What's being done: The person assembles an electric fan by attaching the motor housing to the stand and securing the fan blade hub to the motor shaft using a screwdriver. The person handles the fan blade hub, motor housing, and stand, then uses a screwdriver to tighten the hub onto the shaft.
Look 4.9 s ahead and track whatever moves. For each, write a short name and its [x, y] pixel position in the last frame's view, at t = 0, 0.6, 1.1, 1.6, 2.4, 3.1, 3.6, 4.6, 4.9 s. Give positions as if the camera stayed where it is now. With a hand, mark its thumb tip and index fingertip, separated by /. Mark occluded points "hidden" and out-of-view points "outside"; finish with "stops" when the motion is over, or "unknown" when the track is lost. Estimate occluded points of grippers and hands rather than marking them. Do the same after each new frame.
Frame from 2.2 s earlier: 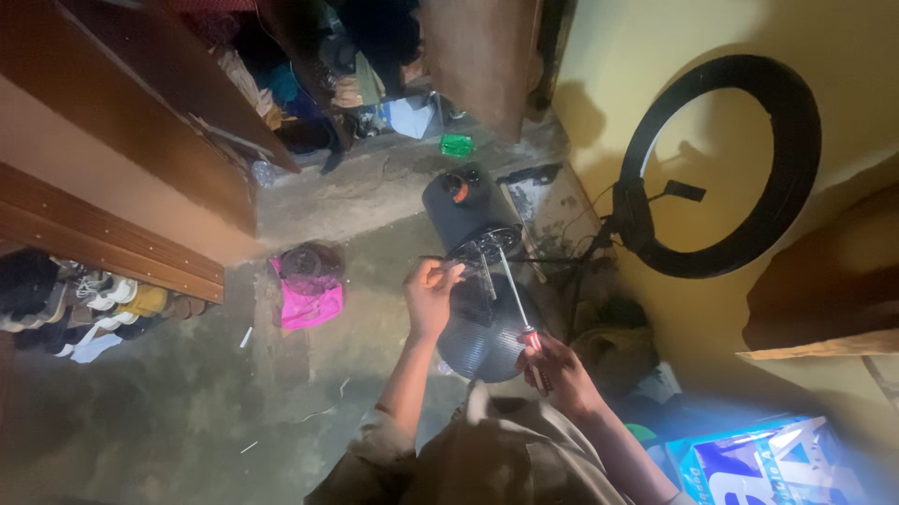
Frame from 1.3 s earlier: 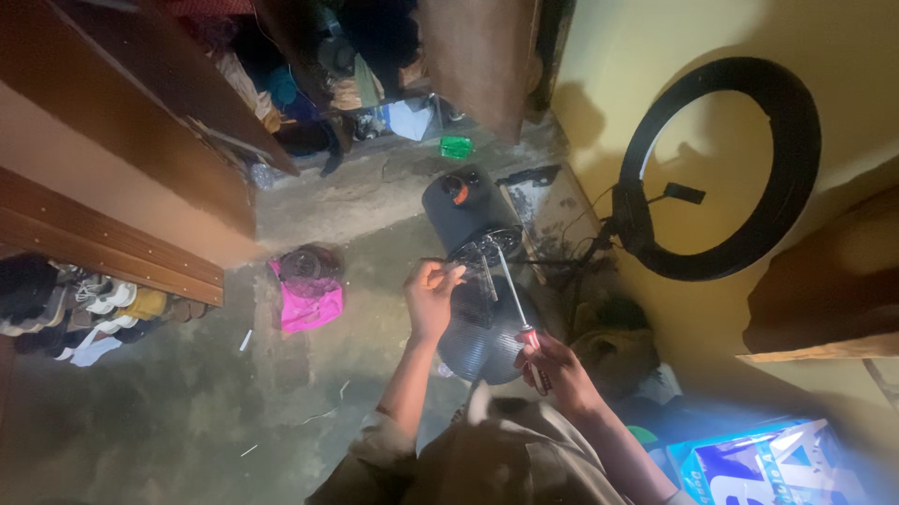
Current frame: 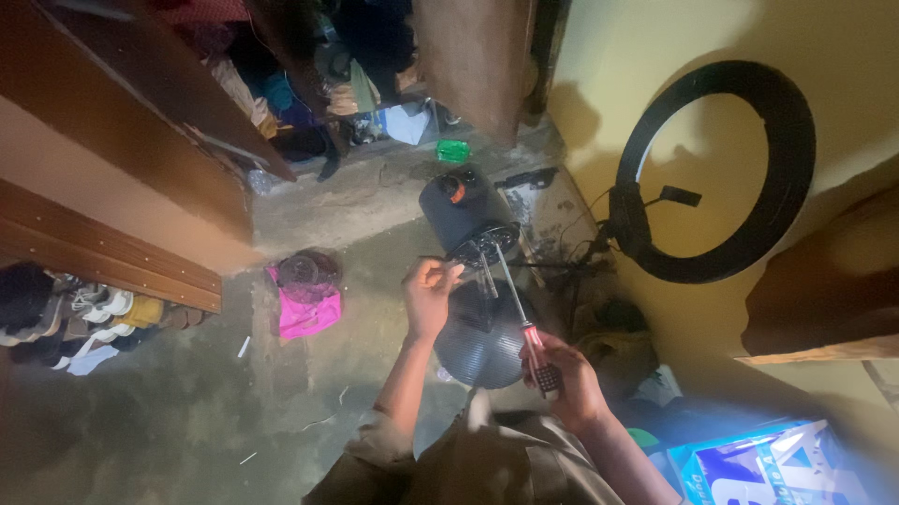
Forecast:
right hand: [541, 348]/[527, 339] [536, 345]/[525, 347] [533, 347]/[519, 344] [536, 344]/[519, 350] [539, 343]/[522, 352] [532, 356]/[535, 342] stops

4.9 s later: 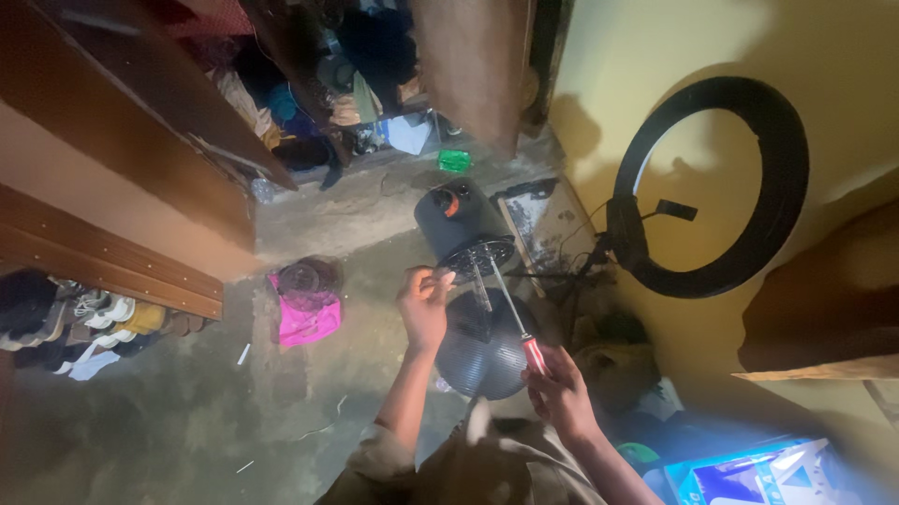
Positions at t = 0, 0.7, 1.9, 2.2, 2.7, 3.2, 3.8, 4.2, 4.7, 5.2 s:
left hand: [450, 274]/[440, 274] [451, 274]/[441, 274] [468, 285]/[492, 313] [486, 283]/[493, 279] [491, 288]/[504, 282] [504, 292]/[514, 298] [485, 284]/[506, 288] [478, 284]/[502, 276] [496, 288]/[504, 288] [489, 281]/[504, 283]
right hand: [527, 374]/[529, 353] [528, 376]/[531, 355] [524, 362]/[520, 355] [518, 365]/[533, 350] [520, 356]/[519, 361] [525, 347]/[513, 355] [531, 352]/[517, 351] [516, 369]/[533, 349] [513, 378]/[518, 352] [528, 360]/[518, 353]

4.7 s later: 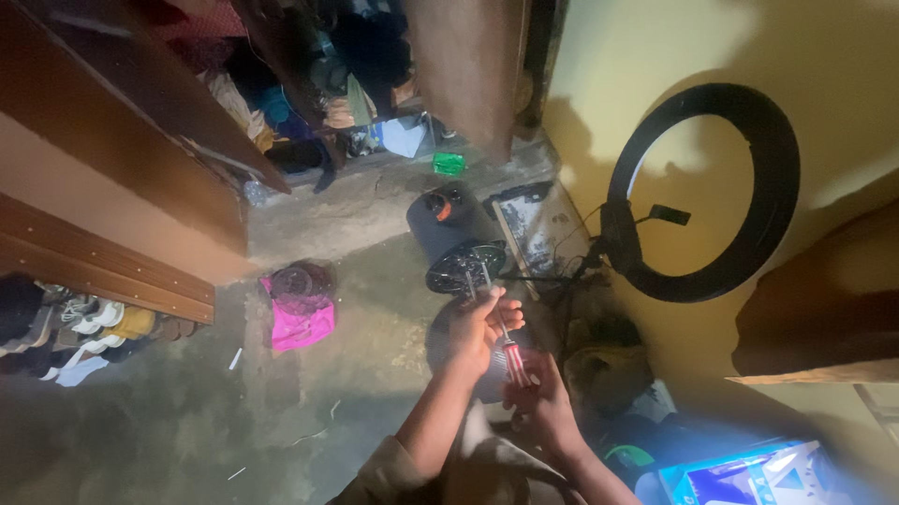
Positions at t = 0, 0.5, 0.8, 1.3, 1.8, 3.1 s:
right hand: [509, 383]/[514, 356] [525, 364]/[514, 357] [531, 362]/[517, 359] [516, 379]/[530, 348] [518, 365]/[519, 352] [514, 365]/[515, 344]

